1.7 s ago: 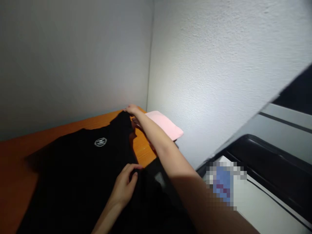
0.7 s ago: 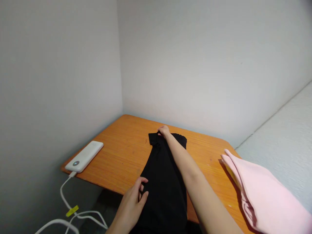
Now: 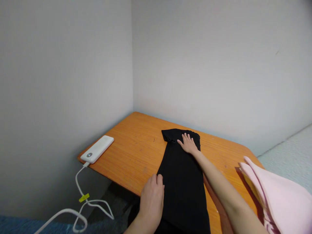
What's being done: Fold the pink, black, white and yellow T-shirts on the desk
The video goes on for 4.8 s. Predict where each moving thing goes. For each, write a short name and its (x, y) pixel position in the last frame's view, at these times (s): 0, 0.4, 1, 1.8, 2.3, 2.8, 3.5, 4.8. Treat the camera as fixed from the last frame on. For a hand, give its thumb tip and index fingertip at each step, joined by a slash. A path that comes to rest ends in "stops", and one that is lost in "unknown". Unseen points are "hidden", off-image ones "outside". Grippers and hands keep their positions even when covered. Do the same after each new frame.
black T-shirt with white logo: (183, 182) (179, 177) (175, 165) (182, 177) (183, 179) (191, 187) (182, 166) outside
pink T-shirt: (280, 198) (280, 198) (280, 198) (280, 198) (280, 198) (280, 198) (280, 198) outside
left hand: (160, 186)/(161, 183) (168, 153)/(162, 156) (172, 131)/(168, 129) (187, 142)/(185, 134) (169, 196)/(175, 180) (170, 189)/(168, 183) (182, 167)/(169, 153) outside/(299, 229)
right hand: (178, 141)/(182, 135) (175, 138)/(178, 133) (174, 143)/(180, 137) (160, 215)/(153, 191) outside/(191, 200) (231, 216)/(222, 213) (195, 175)/(207, 169) unknown

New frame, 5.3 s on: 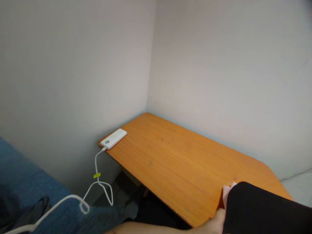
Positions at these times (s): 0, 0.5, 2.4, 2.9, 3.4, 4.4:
black T-shirt with white logo: (230, 169) (167, 105) (139, 120) (139, 120) hidden hidden
pink T-shirt: (241, 181) (185, 101) hidden hidden (216, 156) (197, 163)
white T-shirt: (201, 175) (162, 130) (156, 118) (152, 106) (140, 116) (139, 115)
yellow T-shirt: hidden (210, 118) (173, 132) (166, 119) (154, 126) (155, 119)
plain black garment: hidden (199, 88) (168, 121) (166, 103) (152, 114) (145, 118)

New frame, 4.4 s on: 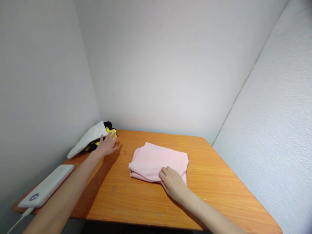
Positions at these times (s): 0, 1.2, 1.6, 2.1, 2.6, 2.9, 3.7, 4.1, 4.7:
pink T-shirt: (158, 162) (179, 188) (175, 184) (157, 186) (162, 207) (191, 184) (195, 183) (227, 171) (198, 164)
yellow T-shirt: (110, 135) (107, 141) (107, 141) (107, 141) (107, 141) (108, 137) (102, 143) stops
left hand: (117, 147)/(119, 140) (164, 168)/(160, 174) (153, 163)/(148, 162) (121, 131)/(119, 130) (136, 143)/(138, 143) (113, 149)/(116, 148) (178, 205)/(178, 207) (144, 141)/(145, 146) (132, 69)/(121, 72)
right hand: (160, 182)/(159, 179) (198, 173)/(190, 169) (224, 173)/(233, 180) outside/(221, 230) (184, 167)/(177, 153) (228, 153)/(221, 137) (240, 127)/(236, 120) unknown

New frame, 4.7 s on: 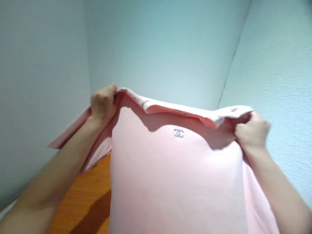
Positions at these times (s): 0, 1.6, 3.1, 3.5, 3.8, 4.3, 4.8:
pink T-shirt: (175, 169) hidden (139, 193) (139, 196) (138, 199) (137, 192) (140, 185)

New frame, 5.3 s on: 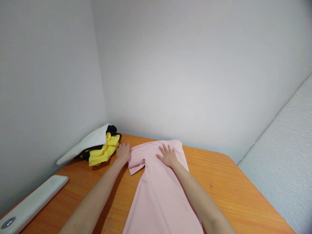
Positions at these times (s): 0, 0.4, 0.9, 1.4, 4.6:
pink T-shirt: (161, 189) (161, 189) (174, 197) (170, 219) outside
left hand: (131, 149)/(129, 147) (132, 144)/(130, 142) (162, 140)/(163, 141) (150, 167)/(155, 162) unknown
right hand: (156, 156)/(160, 148) (146, 166)/(156, 153) (131, 211)/(145, 181) (169, 174)/(172, 161) (205, 232)/(206, 233)

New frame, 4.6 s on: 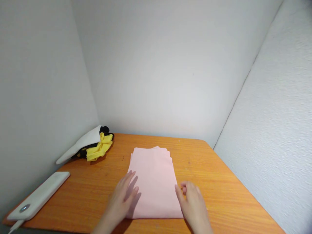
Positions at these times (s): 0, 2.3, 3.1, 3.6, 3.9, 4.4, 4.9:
pink T-shirt: (154, 182) (233, 194) stops
white T-shirt: (82, 142) (82, 142) (79, 135) (141, 183) (147, 181) (161, 178) (168, 182)
yellow T-shirt: (100, 148) (100, 148) (100, 148) (100, 148) (108, 145) (97, 152) (97, 152)

